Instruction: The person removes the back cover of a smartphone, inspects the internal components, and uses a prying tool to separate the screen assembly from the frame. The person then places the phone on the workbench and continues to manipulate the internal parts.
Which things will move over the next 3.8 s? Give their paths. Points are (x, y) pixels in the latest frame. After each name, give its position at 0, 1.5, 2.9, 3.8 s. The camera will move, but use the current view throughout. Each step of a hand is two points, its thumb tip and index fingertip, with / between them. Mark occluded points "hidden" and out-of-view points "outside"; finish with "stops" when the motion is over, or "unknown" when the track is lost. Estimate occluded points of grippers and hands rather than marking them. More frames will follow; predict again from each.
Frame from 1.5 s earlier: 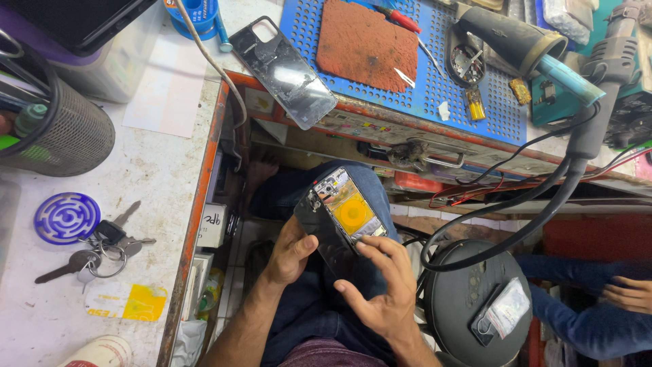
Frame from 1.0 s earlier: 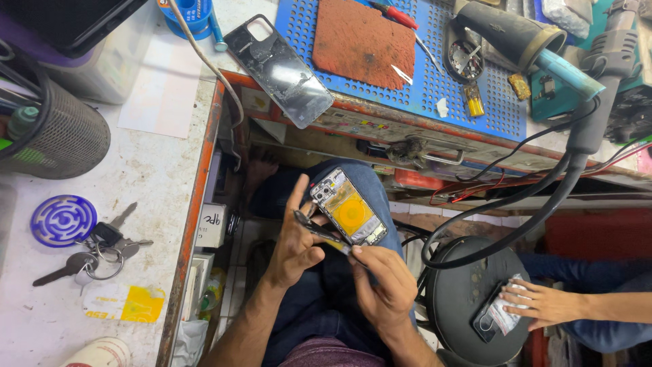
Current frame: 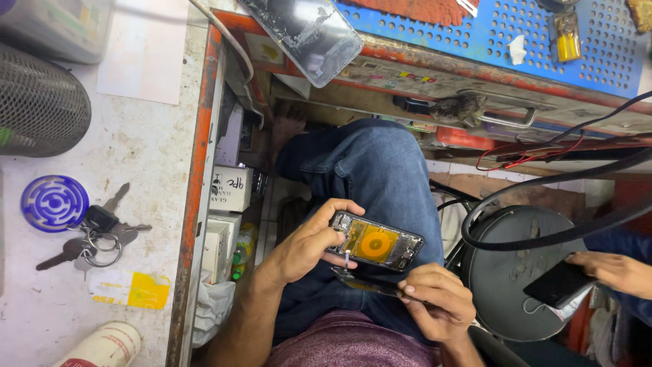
right hand: (403, 293)/(409, 287) (391, 289)/(397, 281) stops

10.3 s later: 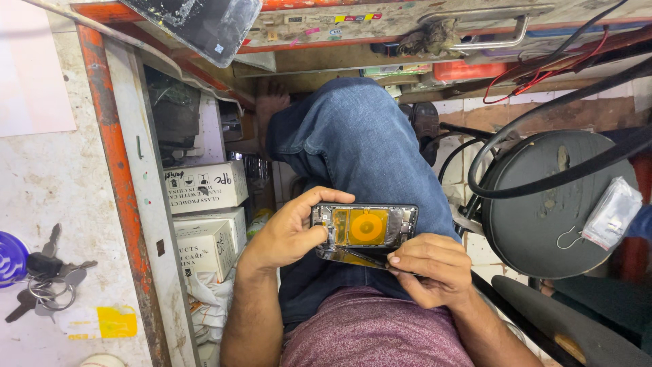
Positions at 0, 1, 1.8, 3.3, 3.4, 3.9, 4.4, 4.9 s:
black phone back cover: (359, 258) (359, 258) (358, 258) (360, 263) (360, 265) (361, 267) (358, 274) (358, 264)
left hand: (324, 232)/(350, 200) (327, 233)/(350, 202) (334, 228)/(349, 202) (332, 226)/(352, 202) (336, 221)/(352, 203) (339, 212)/(355, 204) (341, 210)/(352, 205) (334, 224)/(353, 203)
right hand: (395, 265)/(395, 258) (393, 265)/(394, 258) (393, 266)/(394, 258) (396, 268)/(397, 263) (395, 269)/(395, 264) (394, 271)/(397, 268) (393, 277)/(394, 272) (394, 271)/(393, 264)

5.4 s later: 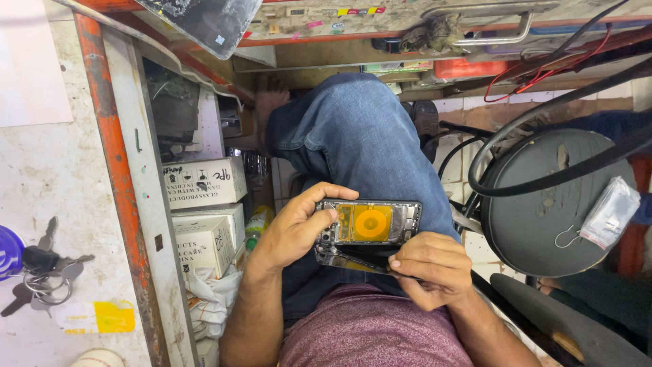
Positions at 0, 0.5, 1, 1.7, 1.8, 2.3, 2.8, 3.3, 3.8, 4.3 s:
left hand: (337, 213)/(355, 197) (346, 218)/(355, 199) (329, 219)/(355, 198) (330, 230)/(355, 198) (330, 230)/(356, 198) (333, 228)/(356, 199) (332, 228)/(356, 199) (333, 227)/(355, 199) stops

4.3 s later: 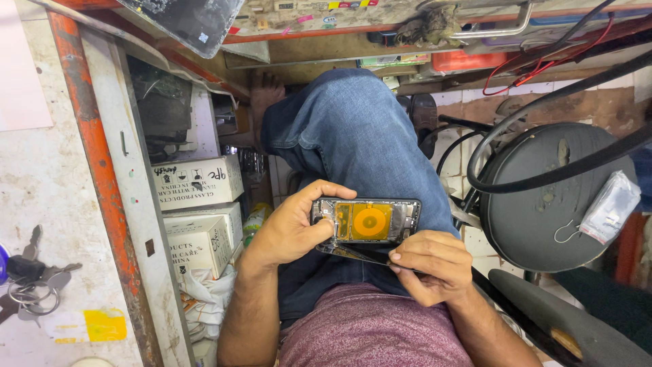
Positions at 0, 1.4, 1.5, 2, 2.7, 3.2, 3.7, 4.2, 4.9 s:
opened smartphone body: (366, 220) (365, 223) (366, 222) (358, 219) (375, 185) (381, 189) (375, 108) outside outside
black phone back cover: (362, 254) (377, 256) (378, 245) (408, 214) (515, 122) (422, 143) outside hidden hidden
yellow charging coil sheet: (370, 221) (369, 224) (375, 219) (363, 196) (389, 187) (387, 193) (408, 112) hidden outside
left hand: (334, 225)/(352, 198) (322, 208)/(348, 193) (316, 203)/(344, 190) (355, 249)/(352, 201) (365, 212)/(329, 148) (371, 218)/(312, 144) (353, 146)/(264, 32) outside outside
right hand: (394, 260)/(397, 255) (411, 259)/(415, 255) (415, 251)/(422, 245) (435, 239)/(437, 218) (492, 178)/(511, 140) (430, 180)/(447, 161) (512, 40)/outside unknown

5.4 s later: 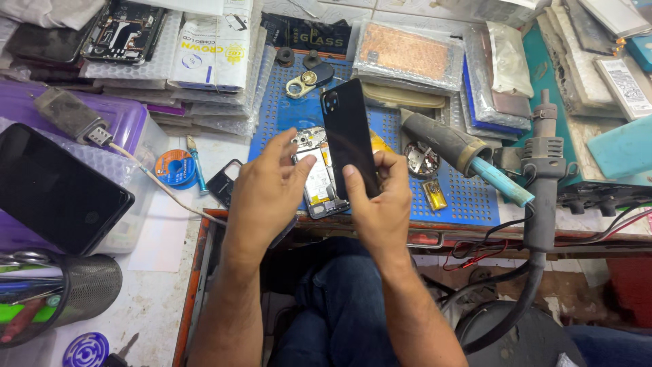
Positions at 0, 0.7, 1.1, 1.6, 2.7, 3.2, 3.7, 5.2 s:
black phone back cover: (349, 140) (293, 163) (294, 162) (300, 164) (300, 164) (298, 162) (296, 162) (303, 157)
left hand: (315, 158)/(291, 126) (305, 153)/(279, 144) (308, 155)/(276, 145) (315, 157)/(285, 153) (314, 158)/(283, 150) (313, 156)/(286, 149) (306, 158)/(281, 146) (319, 159)/(292, 153)
right hand: (346, 167)/(367, 156) (333, 131)/(336, 124) (310, 138)/(315, 136) (308, 141)/(316, 138) (307, 143)/(314, 137) (308, 140)/(314, 135) (312, 132)/(313, 134) (316, 139)/(319, 137)

